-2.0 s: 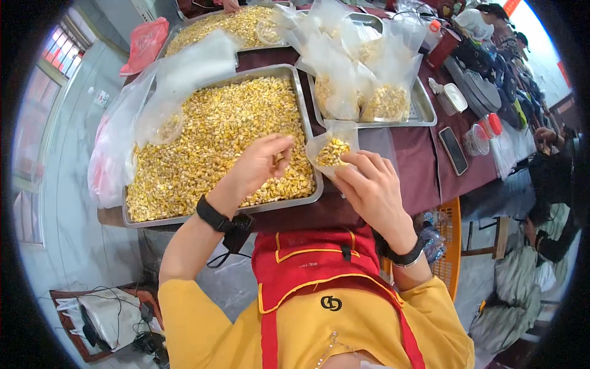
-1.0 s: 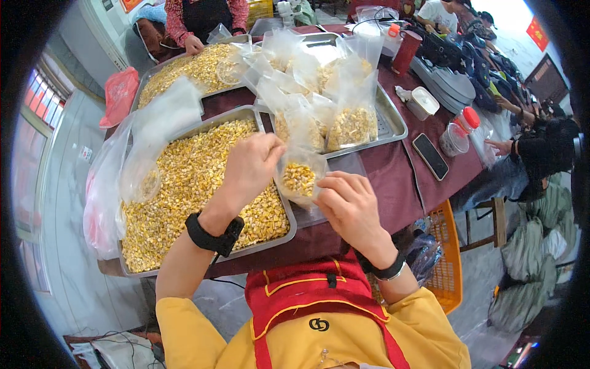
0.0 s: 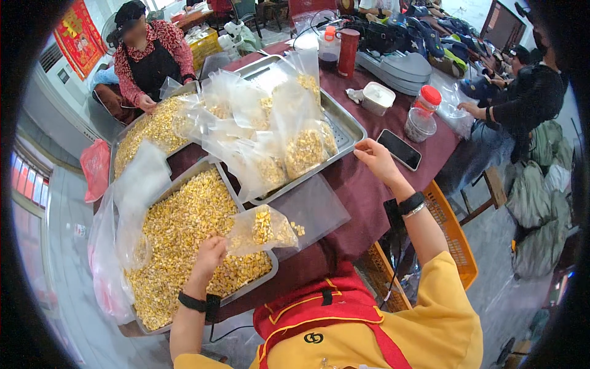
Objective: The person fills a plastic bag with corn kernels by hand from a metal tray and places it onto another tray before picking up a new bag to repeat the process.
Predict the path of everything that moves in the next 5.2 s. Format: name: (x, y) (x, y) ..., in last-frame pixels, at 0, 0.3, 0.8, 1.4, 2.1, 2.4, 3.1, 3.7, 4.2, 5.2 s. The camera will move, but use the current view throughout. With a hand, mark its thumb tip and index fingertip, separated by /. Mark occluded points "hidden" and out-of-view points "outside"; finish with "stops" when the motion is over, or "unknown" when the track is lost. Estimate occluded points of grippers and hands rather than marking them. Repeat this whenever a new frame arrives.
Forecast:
small clear plastic bag of corn kernels: (262, 231) (267, 233) (267, 233) (267, 233) (267, 233) (267, 233) (264, 239) (272, 225) (265, 225) (262, 215)
left hand: (225, 242)/(228, 246) (229, 249)/(233, 249) (221, 251)/(226, 252) (224, 248)/(229, 249) (220, 244)/(227, 243) (220, 232)/(228, 231) (219, 227)/(226, 221) (250, 263)/(248, 249) (245, 264)/(244, 259) (213, 220)/(220, 213)
right hand: (355, 153)/(355, 147) (343, 132)/(345, 127) (337, 122)/(330, 110) (328, 121)/(327, 116) (345, 114)/(344, 112) (302, 137)/(299, 130) (250, 233)/(237, 226) (283, 245)/(279, 241) (268, 219)/(261, 216) (285, 235)/(282, 232)

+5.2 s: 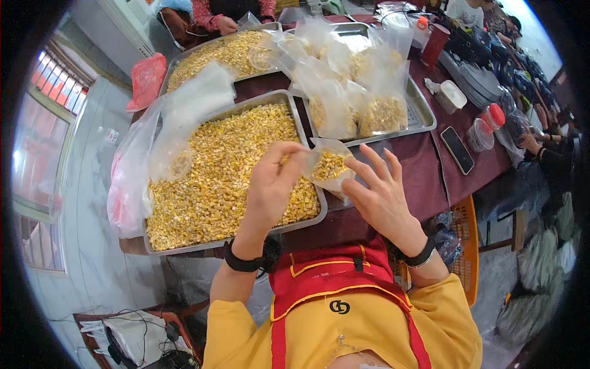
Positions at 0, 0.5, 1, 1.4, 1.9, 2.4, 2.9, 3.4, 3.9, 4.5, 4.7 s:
small clear plastic bag of corn kernels: (329, 167) (338, 184) (345, 186) (340, 183) (337, 180) stops
left hand: (291, 153)/(298, 148) (323, 189)/(338, 165) (341, 180)/(352, 162) (329, 164)/(342, 148) (281, 225)/(288, 211) (244, 217)/(247, 199) (264, 213)/(263, 197) (219, 208)/(217, 195) (250, 187)/(249, 182) (277, 201)/(278, 195) (267, 195)/(265, 190)
right hand: (352, 192)/(351, 188) (348, 203)/(345, 197) (353, 196)/(350, 190) (354, 197)/(352, 193) unknown

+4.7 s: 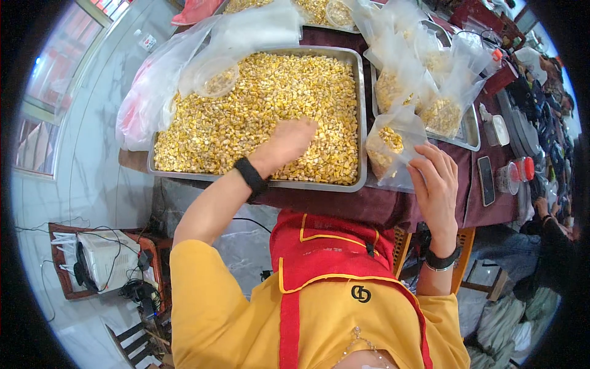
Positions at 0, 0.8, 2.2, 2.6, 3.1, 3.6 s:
left hand: (305, 138)/(305, 133) (307, 122)/(317, 119) (306, 114)/(313, 112) (318, 156)/(316, 149) (293, 106)/(303, 110) (392, 109)/(394, 114)
right hand: (412, 169)/(416, 163) (411, 169)/(416, 163) (407, 170)/(413, 163) (406, 172)/(412, 163) (404, 164)/(410, 157) (400, 165)/(402, 161)

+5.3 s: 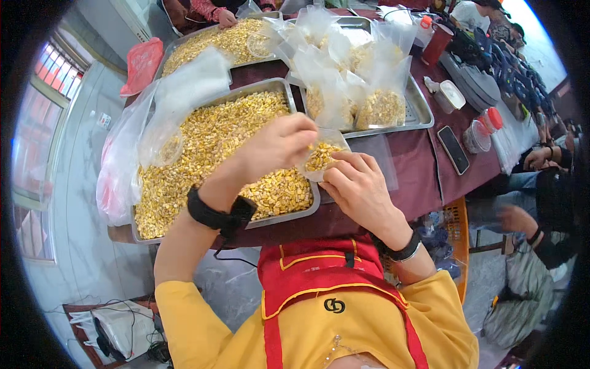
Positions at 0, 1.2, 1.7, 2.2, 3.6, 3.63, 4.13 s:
left hand: (312, 137)/(309, 137) (296, 149)/(306, 137) (253, 148)/(252, 148) (267, 157)/(268, 157) (268, 146)/(269, 145) (279, 145)/(278, 144) (308, 138)/(306, 136)

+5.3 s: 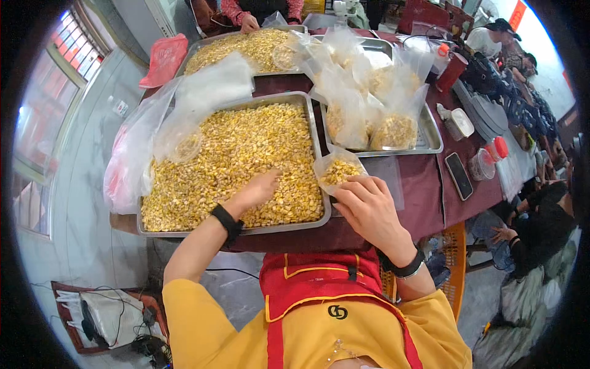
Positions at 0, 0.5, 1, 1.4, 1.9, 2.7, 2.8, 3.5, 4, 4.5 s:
small clear plastic bag of corn kernels: (339, 171) (336, 180) (338, 177) (351, 179) (342, 176) (343, 179) (351, 184) (341, 176) (349, 177) (356, 188)
left hand: (276, 180)/(280, 169) (289, 191)/(285, 194) (296, 157)/(297, 163) (342, 177)/(352, 166) (302, 175)/(295, 165) (344, 161)/(349, 163) (356, 176)/(359, 173) (331, 171)/(323, 155) (337, 148)/(337, 151) (361, 175)/(371, 176)
right hand: (338, 206)/(337, 193) (333, 213)/(332, 202) (335, 209)/(334, 201) (339, 212)/(342, 202) (341, 214)/(341, 202) (338, 214)/(339, 202) (339, 214)/(340, 205) (339, 208)/(337, 202) (353, 201)/(355, 197) (345, 209)/(348, 202)

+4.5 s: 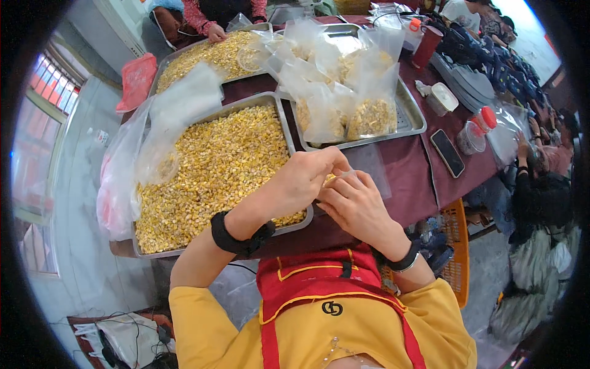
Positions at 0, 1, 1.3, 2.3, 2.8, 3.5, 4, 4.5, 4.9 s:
small clear plastic bag of corn kernels: (330, 180) (322, 173) (314, 179) (310, 177) (330, 170) (326, 171) (329, 168) (318, 173) (319, 178)
left hand: (332, 167)/(344, 166) (269, 186)/(273, 178) (260, 194)/(264, 188) (250, 168)/(259, 170) (324, 176)/(318, 169) (321, 179)/(327, 170) (323, 184)/(330, 166) (260, 151)/(263, 149) (280, 177)/(278, 166)
right hand: (323, 203)/(325, 196) (325, 204)/(323, 199) (316, 212)/(314, 206) (309, 209)/(308, 205) (317, 207)/(319, 200) (317, 206)/(319, 202) (320, 208)/(321, 201) (322, 203)/(318, 196) (326, 204)/(325, 197)

